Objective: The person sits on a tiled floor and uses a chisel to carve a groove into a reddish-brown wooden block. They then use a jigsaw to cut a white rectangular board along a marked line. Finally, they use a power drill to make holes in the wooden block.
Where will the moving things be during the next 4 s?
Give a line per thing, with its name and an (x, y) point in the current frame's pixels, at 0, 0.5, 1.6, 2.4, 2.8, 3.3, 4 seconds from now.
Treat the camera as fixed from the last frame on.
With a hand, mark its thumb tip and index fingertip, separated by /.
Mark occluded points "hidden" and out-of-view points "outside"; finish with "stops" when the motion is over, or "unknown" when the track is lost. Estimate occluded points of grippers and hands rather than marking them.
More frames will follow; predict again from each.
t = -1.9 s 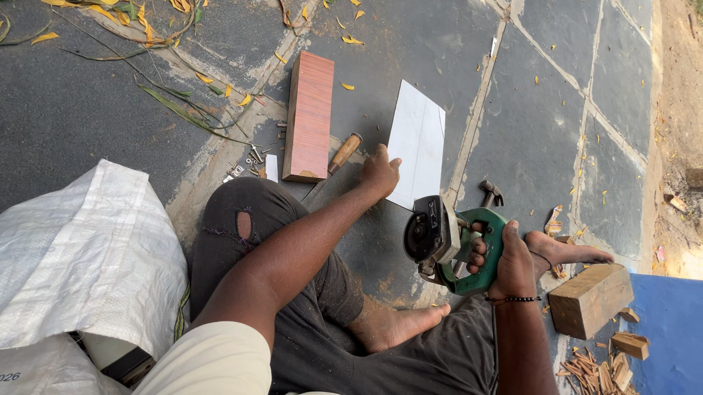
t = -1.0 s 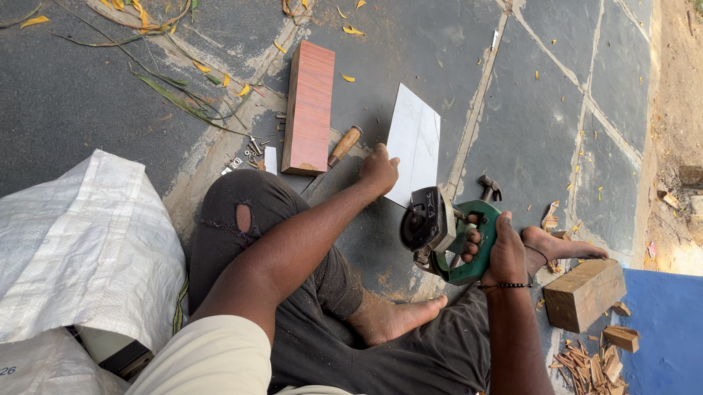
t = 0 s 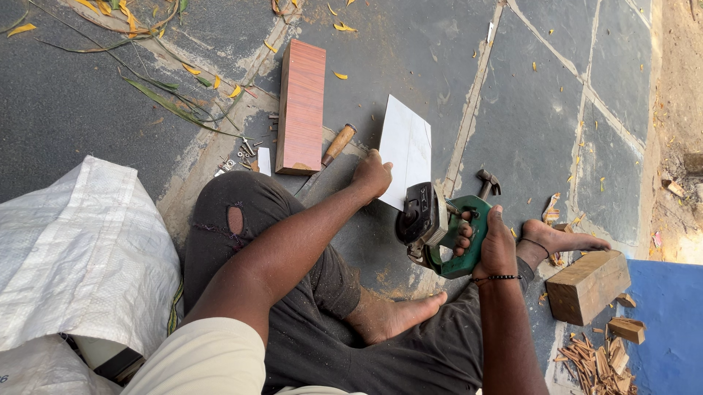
green handheld circular saw: (439, 227) (440, 227) (437, 222) (441, 217) (441, 214) (443, 210) (444, 206)
white laminate board with red wood-grain face: (405, 150) (405, 153) (406, 157) (406, 163) (406, 167) (407, 170) (408, 175)
left hand: (389, 166)/(372, 154) (389, 168)/(373, 158) (390, 173)/(374, 164) (392, 180)/(378, 171) (393, 182)/(380, 175) stops
right hand: (500, 205)/(467, 216) (499, 204)/(468, 218) (484, 200)/(463, 212) (484, 196)/(464, 209) (487, 193)/(462, 205) (490, 189)/(464, 201) (491, 186)/(465, 198)

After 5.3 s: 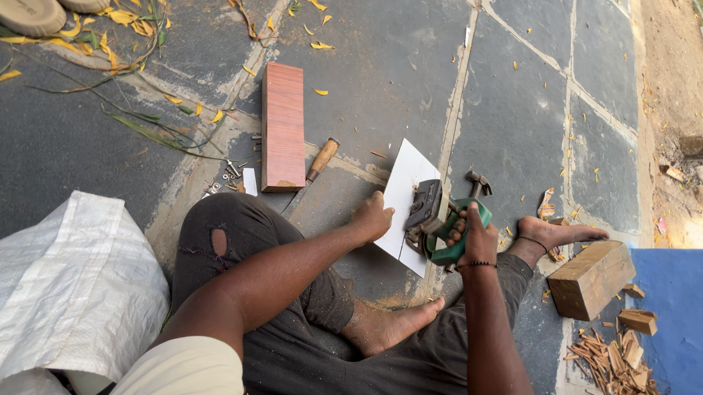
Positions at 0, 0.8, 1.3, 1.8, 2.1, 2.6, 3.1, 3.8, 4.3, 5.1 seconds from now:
green handheld circular saw: (442, 219) (454, 234) (453, 216) (450, 214) (450, 214) (450, 211) (452, 210) (456, 204) (460, 200) (487, 205)
white laminate board with red wood-grain face: (405, 203) (411, 197) (411, 195) (407, 200) (405, 204) (405, 209) (405, 215) (406, 220) (408, 223) (397, 199)
left hand: (392, 212)/(381, 203) (395, 198)/(395, 199) (396, 192)/(389, 196) (393, 196)/(389, 198) (394, 199)/(389, 201) (394, 204)/(386, 202) (395, 209)/(390, 211) (395, 212)/(390, 213) (396, 214)/(393, 216) (389, 202)/(389, 207)
right hand: (472, 205)/(464, 216) (480, 230)/(474, 239) (476, 205)/(476, 212) (474, 204)/(475, 210) (475, 202)/(476, 210) (475, 199)/(475, 207) (476, 199)/(477, 207) (478, 193)/(479, 200) (488, 186)/(482, 195) (530, 203)/(519, 212)

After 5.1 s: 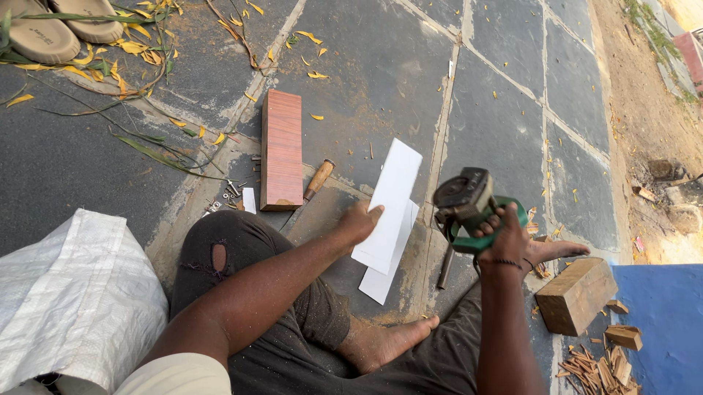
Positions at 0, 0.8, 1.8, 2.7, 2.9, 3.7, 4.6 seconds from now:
green handheld circular saw: (472, 208) (490, 337) (483, 348) (479, 345) (481, 339) (437, 266) (428, 261)
white laminate board with red wood-grain face: (388, 205) (347, 197) (355, 212) (329, 213) (323, 217) (341, 204) (343, 196)
left hand: (380, 207)/(380, 213) (353, 215)/(350, 218) (341, 222)/(370, 211) (324, 240)/(359, 202) (324, 239)/(353, 213) (342, 224)/(372, 203) (346, 218)/(372, 201)
right hand: (512, 206)/(502, 214) (531, 387)/(509, 389) (498, 390)/outside (503, 382)/(494, 389) (507, 375)/(499, 376) (463, 251)/(458, 257) (456, 239)/(452, 250)

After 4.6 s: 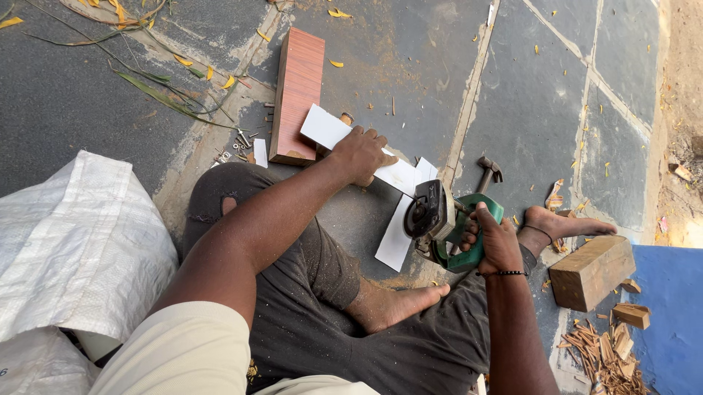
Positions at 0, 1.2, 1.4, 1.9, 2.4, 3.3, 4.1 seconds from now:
green handheld circular saw: (448, 225) (451, 218) (451, 217) (452, 215) (450, 214) (450, 212) (507, 259)
white laminate board with red wood-grain face: (362, 151) (362, 155) (363, 156) (364, 156) (364, 156) (363, 162) (368, 173)
left hand: (365, 175)/(393, 159) (368, 180)/(393, 163) (368, 180)/(393, 164) (370, 181)/(396, 166) (369, 183)/(395, 169) (368, 188)/(397, 175) (369, 192)/(406, 192)
right hand: (482, 204)/(475, 215) (482, 197)/(479, 209) (481, 197)/(479, 210) (481, 196)/(479, 208) (481, 195)/(477, 207) (479, 191)/(473, 203) (527, 292)/(514, 290)

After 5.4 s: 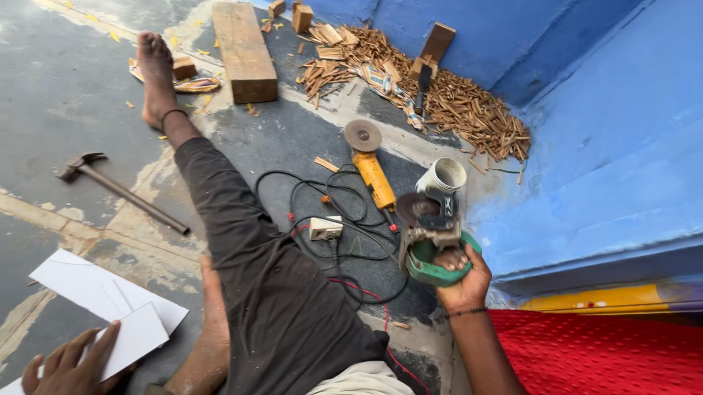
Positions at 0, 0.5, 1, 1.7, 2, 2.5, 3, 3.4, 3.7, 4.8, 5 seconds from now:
green handheld circular saw: (435, 239) (439, 267) (438, 252) (397, 281) hidden hidden hidden hidden hidden hidden hidden
white laminate board with red wood-grain face: (93, 355) (90, 359) (80, 358) (60, 360) outside outside outside (8, 369) (28, 284) (96, 281) (96, 284)
white laminate offcut strip: (104, 292) (104, 292) (104, 292) (104, 292) (104, 292) (67, 320) (104, 219) (110, 219) stops
left hand: (125, 378)/(110, 331) (112, 380)/(96, 332) outside/(62, 344) (78, 370)/(77, 318) outside outside outside outside outside outside outside
right hand: (470, 247)/(469, 257) (469, 280)/(468, 290) (467, 248)/(466, 251) (142, 81)/(155, 79) (125, 62)/(141, 59) (147, 367)/(109, 358) (141, 246)/(106, 248) (95, 384)/(50, 335) (87, 323)/(80, 286) (109, 288)/(121, 276) (106, 290)/(119, 276)

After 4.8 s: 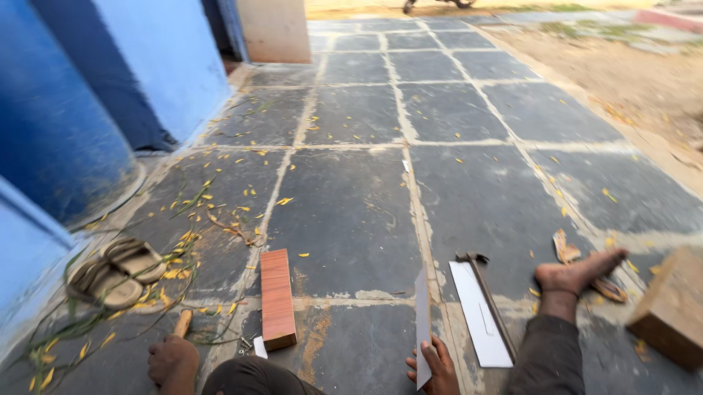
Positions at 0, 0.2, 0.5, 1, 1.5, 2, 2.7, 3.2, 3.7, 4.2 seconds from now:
white laminate board with red wood-grain face: (423, 327) (423, 328) (425, 324) (424, 331) (435, 330) (437, 329) (432, 312) (440, 314) (397, 306) (368, 332)
reddish-brown wooden box block: (277, 298) (277, 298) (277, 298) (272, 284) (344, 300) (372, 329) (378, 323) (382, 332) (364, 343) (349, 348)
wooden-handled chisel: (179, 332) (174, 339) (173, 354) stops
left hand: (175, 337)/(164, 337) (174, 346)/(161, 346) (223, 319)/(205, 312) (295, 309)/(267, 282) (338, 331)/(329, 294) (351, 350)/(354, 329) (362, 359)/(363, 312) (345, 330)/(357, 315) (337, 303)/(339, 297) (331, 305)/(331, 284)
right hand: (426, 340)/(430, 339) (426, 340)/(430, 338) (436, 340)/(431, 332) (430, 345)/(428, 341) (442, 344)/(440, 342) (444, 347)/(441, 342) (448, 339)/(437, 325) (450, 342)/(445, 329) (407, 362)/(422, 325) (393, 385)/(392, 347)

